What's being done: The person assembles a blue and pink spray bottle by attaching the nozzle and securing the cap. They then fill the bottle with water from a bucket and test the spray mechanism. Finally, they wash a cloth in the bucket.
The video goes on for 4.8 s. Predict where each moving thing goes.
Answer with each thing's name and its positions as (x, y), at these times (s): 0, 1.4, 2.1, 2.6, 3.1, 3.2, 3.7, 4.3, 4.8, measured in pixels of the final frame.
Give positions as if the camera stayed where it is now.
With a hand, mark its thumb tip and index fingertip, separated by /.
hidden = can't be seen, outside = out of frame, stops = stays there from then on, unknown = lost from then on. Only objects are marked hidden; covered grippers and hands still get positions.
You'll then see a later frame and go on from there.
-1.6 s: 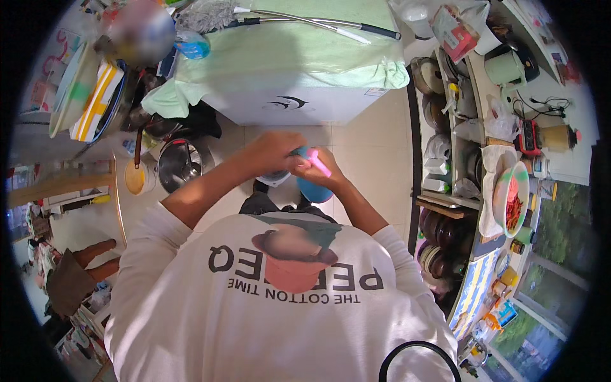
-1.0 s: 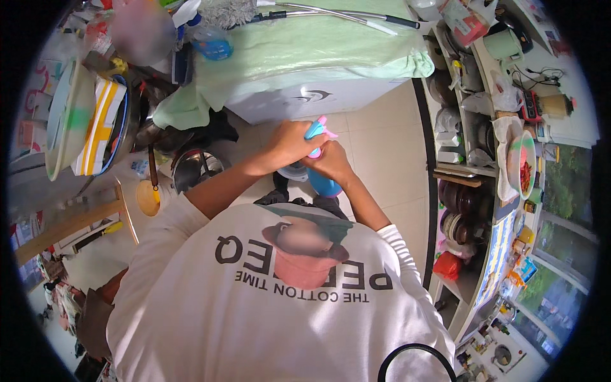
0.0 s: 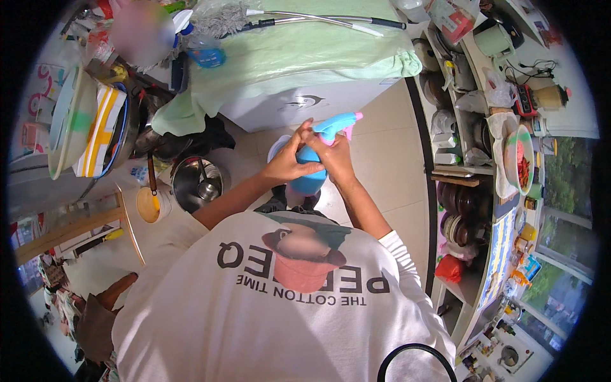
blue and pink spray bottle: (313, 160) (312, 151) (301, 158) (293, 164) (288, 165) (287, 162) (284, 163) (285, 149) (285, 165)
left hand: (321, 174)/(309, 121) (323, 148)/(322, 124) (318, 143)/(318, 144) (308, 149)/(308, 146) (308, 152)/(307, 145) (305, 150)/(305, 141) (311, 165)/(311, 142) (307, 147)/(300, 132) (308, 159)/(310, 150)
right hand: (305, 133)/(305, 135) (316, 128)/(313, 126) (382, 140)/(387, 120) unknown

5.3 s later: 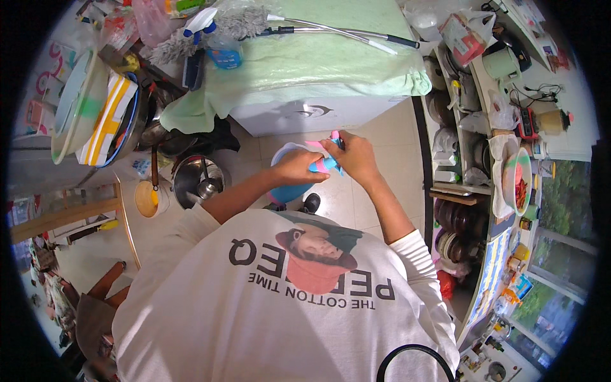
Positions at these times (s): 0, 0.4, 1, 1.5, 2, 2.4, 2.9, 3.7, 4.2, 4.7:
blue and pink spray bottle: (302, 175) (306, 176) (298, 179) (292, 170) (283, 171) (280, 176) (289, 180) (298, 171) (289, 171) (285, 171)
left hand: (323, 179)/(322, 166) (326, 182)/(319, 169) (321, 180)/(321, 171) (310, 168)/(310, 153) (301, 170)/(304, 167) (300, 175)/(304, 171) (315, 182)/(321, 169) (320, 185)/(310, 175) (310, 158)/(314, 151) (312, 155)/(317, 154)
right hand: (325, 142)/(338, 147) (331, 146)/(334, 153) (329, 167)/(332, 148) (317, 151)/(318, 143) (317, 171)/(310, 143) (315, 173)/(308, 143) (308, 151)/(325, 156) (318, 137)/(319, 147) (326, 131)/(323, 148) (325, 136)/(326, 158)

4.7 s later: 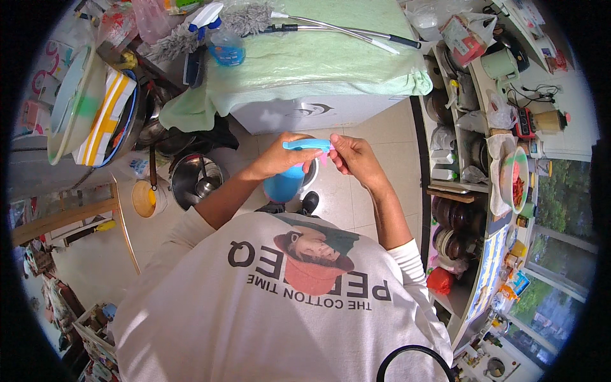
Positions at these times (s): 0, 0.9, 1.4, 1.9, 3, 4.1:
blue and pink spray bottle: (292, 170) (306, 151) (314, 153) (314, 167) (311, 183) (311, 175)
left hand: (320, 154)/(324, 153) (289, 102)/(309, 111) (327, 131)/(326, 130) (340, 160)/(332, 148) (340, 183)/(338, 170) (329, 184)/(326, 172)
right hand: (333, 135)/(332, 157) (303, 183)/(326, 141) (302, 178)/(326, 141) (361, 150)/(371, 133) (351, 172)/(346, 157) (336, 171)/(343, 168)

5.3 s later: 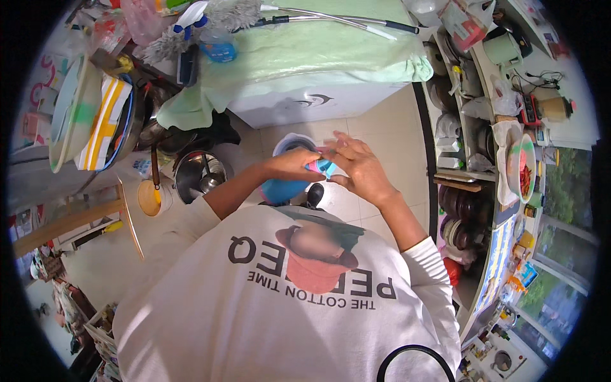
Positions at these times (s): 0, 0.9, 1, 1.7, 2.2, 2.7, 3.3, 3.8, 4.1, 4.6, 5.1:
blue and pink spray bottle: (296, 179) (296, 181) (295, 179) (298, 178) (297, 165) (300, 162) (307, 171) (301, 145) (303, 142) (311, 160) (308, 157)
left hand: (319, 180)/(321, 167) (322, 183)/(322, 174) (322, 183)/(324, 172) (324, 181)/(322, 171) (320, 174)/(313, 162) (322, 173)/(319, 158) (326, 178)/(322, 168) (325, 152)/(323, 138) (328, 152)/(326, 138) (328, 165)/(325, 155) (324, 157)/(325, 149)
right hand: (334, 173)/(329, 150) (327, 177)/(323, 160) (323, 169)/(331, 158) (331, 173)/(328, 159) (323, 159)/(323, 159) (322, 154)/(321, 156) (328, 167)/(326, 160) (332, 139)/(328, 142) (334, 139)/(331, 142) (334, 154)/(332, 152) (348, 154)/(351, 135)

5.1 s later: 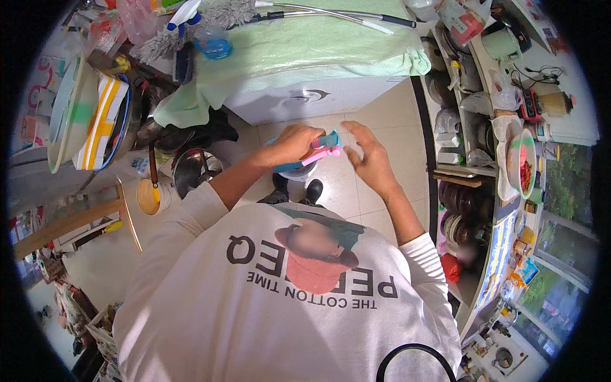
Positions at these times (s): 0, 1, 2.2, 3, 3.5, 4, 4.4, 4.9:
blue and pink spray bottle: (304, 152) (293, 174) (300, 155) (296, 171) (293, 172) (297, 167) (294, 168) (288, 161)
left hand: (320, 151)/(321, 143) (312, 180)/(313, 172) (318, 170)/(319, 156) (312, 181)/(313, 168) (311, 176)/(314, 167) (316, 176)/(316, 163) (311, 174)/(310, 166) (314, 170)/(311, 160)
right hand: (344, 148)/(347, 129) (336, 176)/(332, 153) (321, 146)/(328, 151) (315, 165)/(324, 159) (328, 165)/(320, 149) (319, 151)/(324, 161) (323, 159)/(332, 142) (320, 154)/(323, 155)

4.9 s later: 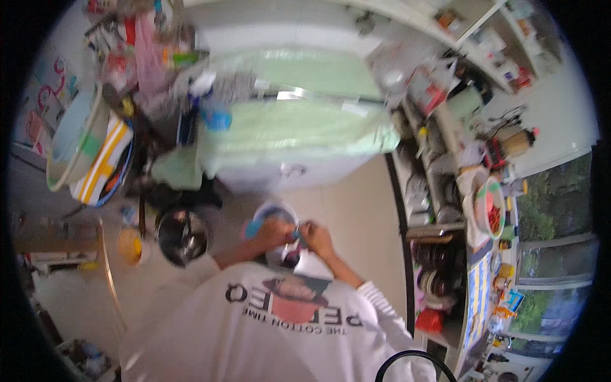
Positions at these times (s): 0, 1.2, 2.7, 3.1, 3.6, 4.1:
blue and pink spray bottle: (273, 231) (268, 257) (272, 245) (272, 243) (271, 244) (273, 236)
left hand: (296, 239)/(293, 231) (285, 262)/(289, 251) (290, 254)/(282, 247) (292, 249)/(287, 240) (295, 246)/(286, 236) (293, 238)/(290, 230)
right hand: (301, 225)/(303, 227) (300, 245)/(304, 235) (288, 241)/(296, 240) (290, 235)/(295, 236) (294, 231)/(289, 235) (301, 226)/(293, 233)

